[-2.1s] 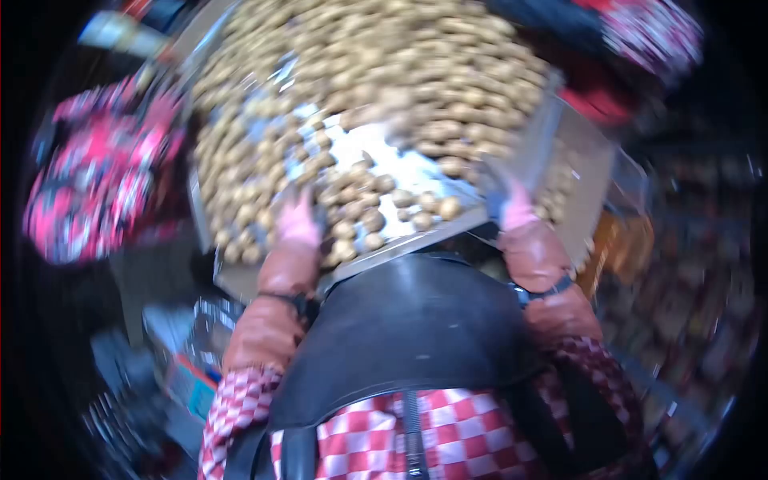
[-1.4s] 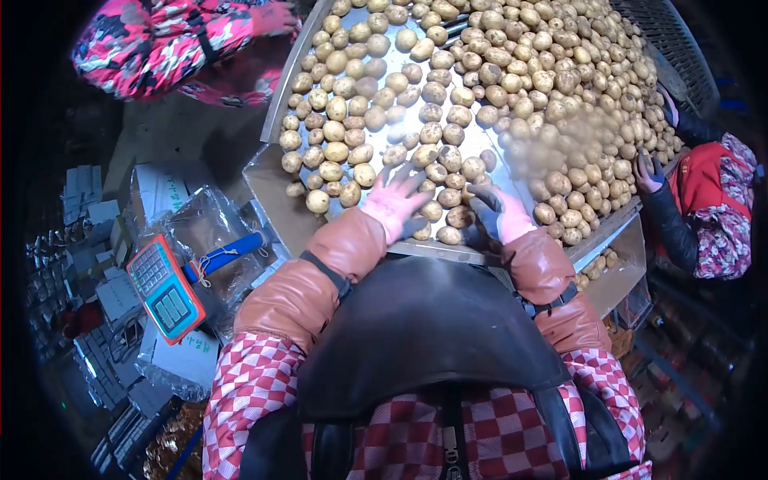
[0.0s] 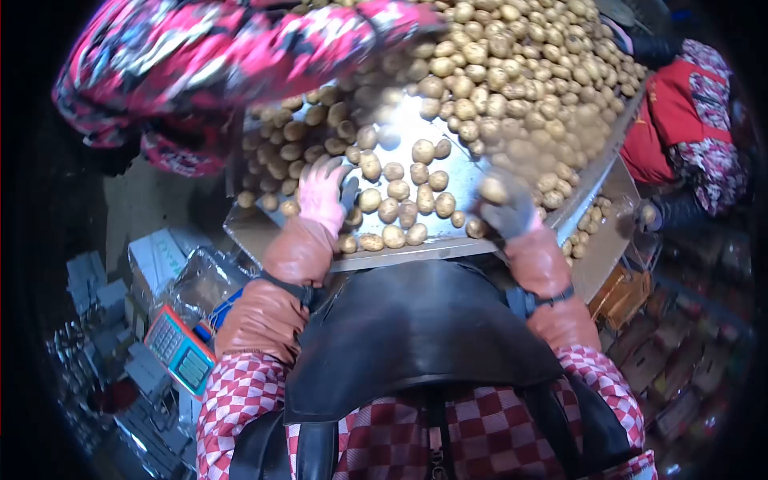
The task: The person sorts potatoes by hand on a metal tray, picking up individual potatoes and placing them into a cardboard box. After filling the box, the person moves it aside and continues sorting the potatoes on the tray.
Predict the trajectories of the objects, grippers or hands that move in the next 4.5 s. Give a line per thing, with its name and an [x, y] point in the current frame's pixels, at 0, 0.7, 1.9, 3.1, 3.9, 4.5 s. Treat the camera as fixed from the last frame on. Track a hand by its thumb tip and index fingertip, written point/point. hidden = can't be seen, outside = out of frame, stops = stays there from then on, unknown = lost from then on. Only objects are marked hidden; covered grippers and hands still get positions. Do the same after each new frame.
left hand: [357, 181]/[354, 166] [354, 217]/[344, 187] [361, 222]/[361, 204] [381, 179]/[382, 169] [383, 203]/[380, 188] [432, 210]/[433, 206]
right hand: [494, 200]/[492, 175] [470, 170]/[468, 158] [395, 208]/[395, 196] [468, 197]/[468, 188] [469, 121]/[462, 110] [471, 129]/[464, 119]

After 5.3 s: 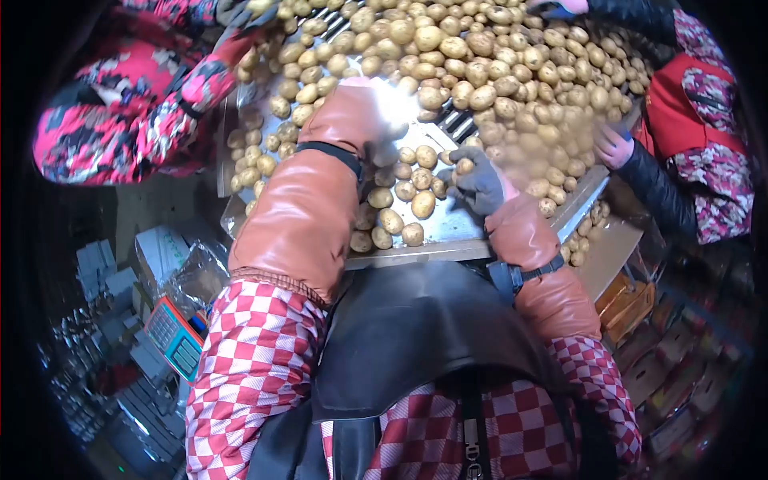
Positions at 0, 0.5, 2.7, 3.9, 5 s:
small yellow potato: [464, 167] [455, 196] hidden hidden hidden
left hand: [389, 117]/[387, 108] [383, 115]/[369, 105] [348, 237]/[358, 214] [314, 221]/[303, 202] [328, 227]/[324, 204]
right hand: [457, 184]/[453, 159] [461, 169]/[441, 160] [398, 182]/[394, 162] [376, 206]/[372, 182] [384, 208]/[381, 194]

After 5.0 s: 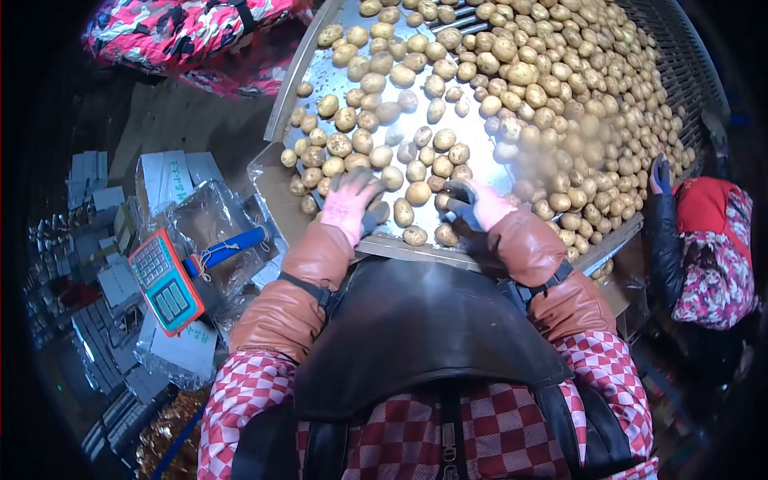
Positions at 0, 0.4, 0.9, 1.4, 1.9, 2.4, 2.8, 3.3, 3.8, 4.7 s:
left hand: [386, 207]/[391, 184] [368, 208]/[370, 190] [400, 137]/[402, 111] [379, 201]/[375, 182] [433, 117]/[424, 86] [399, 223]/[409, 202] [382, 170]/[383, 147] [359, 145]/[365, 127] [386, 112]/[372, 100] [430, 171]/[428, 128]
right hand: [450, 207]/[447, 193] [473, 169]/[485, 136] [493, 182]/[495, 168] [449, 105]/[452, 105] [551, 176]/[538, 165] [492, 188]/[486, 167] [445, 220]/[433, 194] [512, 233]/[512, 219] [506, 267]/[504, 247] [515, 387]/[529, 383]

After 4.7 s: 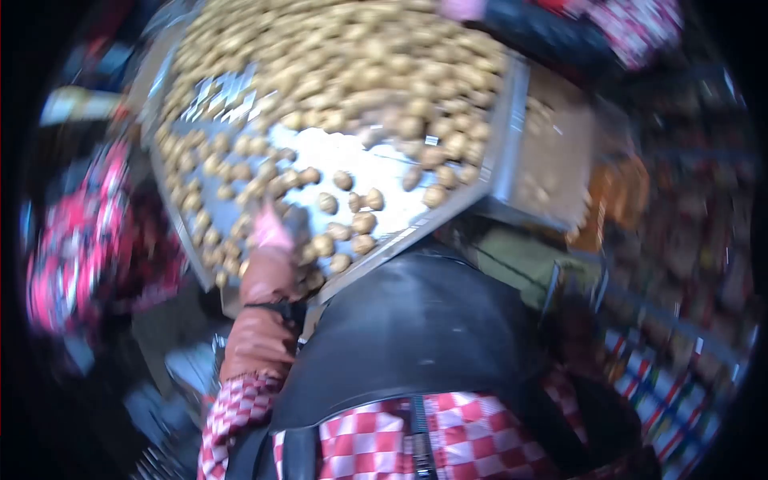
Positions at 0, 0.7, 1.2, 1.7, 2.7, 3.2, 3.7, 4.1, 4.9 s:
oval yellow potato: hidden hidden hidden hidden [291, 231] [291, 231] [293, 228] [374, 235] hidden
left hand: [301, 214]/[272, 190] [312, 268]/[295, 249] [233, 277]/[223, 271] [259, 291]/[250, 268] [278, 254]/[272, 231] [261, 276]/[256, 268] [292, 269]/[284, 264] [314, 214]/[306, 193] [278, 209]/[280, 200]
right hand: [562, 293]/[573, 278] [383, 199]/[388, 180] [295, 171]/[287, 161] [305, 217]/[280, 207] [403, 180]/[404, 177] [326, 207]/[315, 196] [294, 227]/[291, 222] [349, 214]/[341, 199] [365, 235]/[353, 219]

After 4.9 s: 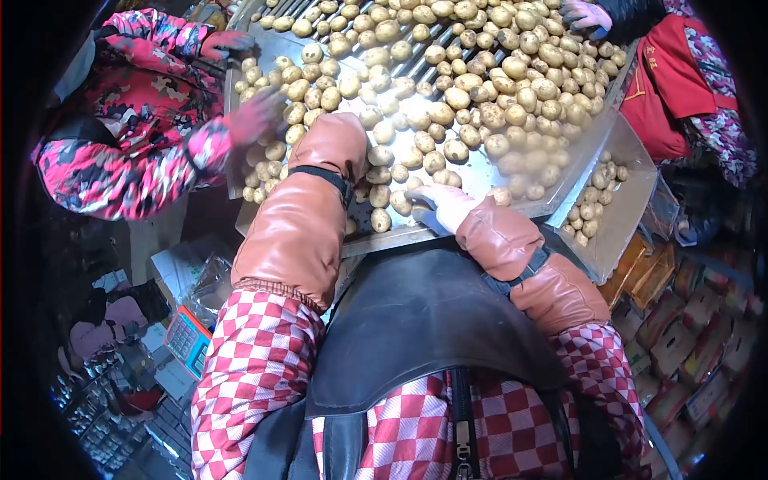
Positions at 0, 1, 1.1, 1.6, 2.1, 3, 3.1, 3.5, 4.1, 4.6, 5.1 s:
handful of small potatoes: hidden hidden hidden hidden [426, 154] [530, 241] [532, 250] [559, 255] hidden hidden hidden
large yellow potato: hidden hidden hidden hidden [367, 137] [443, 182] [521, 210] hidden hidden hidden hidden
left hand: [351, 147]/[354, 139] [341, 217]/[333, 201] [319, 211]/[311, 204] [338, 148]/[330, 150] [331, 123]/[320, 128] [473, 171]/[466, 159] [538, 217]/[542, 188] [485, 155]/[494, 130] [375, 200]/[368, 169] [337, 198]/[329, 183] [400, 129]/[398, 102]
right hand: [426, 209]/[418, 189] [433, 80]/[430, 68] [419, 92]/[417, 76] [390, 147]/[384, 150] [412, 148]/[389, 139] [537, 211]/[519, 204] [540, 224]/[526, 220] [569, 232]/[552, 231] [478, 172]/[470, 164] [457, 168]/[448, 172] [532, 205]/[516, 195]

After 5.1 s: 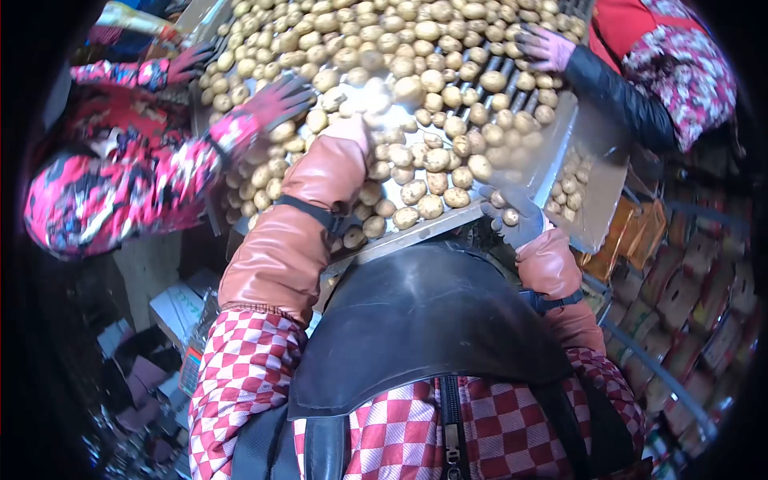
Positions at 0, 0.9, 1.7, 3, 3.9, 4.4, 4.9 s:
left hand: [372, 137]/[367, 112] [331, 206]/[337, 213] [334, 182]/[332, 169] [377, 164]/[373, 170] [357, 202]/[345, 175] [348, 217]/[341, 186] [331, 236]/[326, 210]
right hand: [510, 186]/[493, 180] [383, 135]/[377, 131] [455, 132]/[440, 137] [597, 288]/[588, 286] [486, 174]/[468, 159] [469, 156]/[456, 138] [534, 144]/[545, 121]

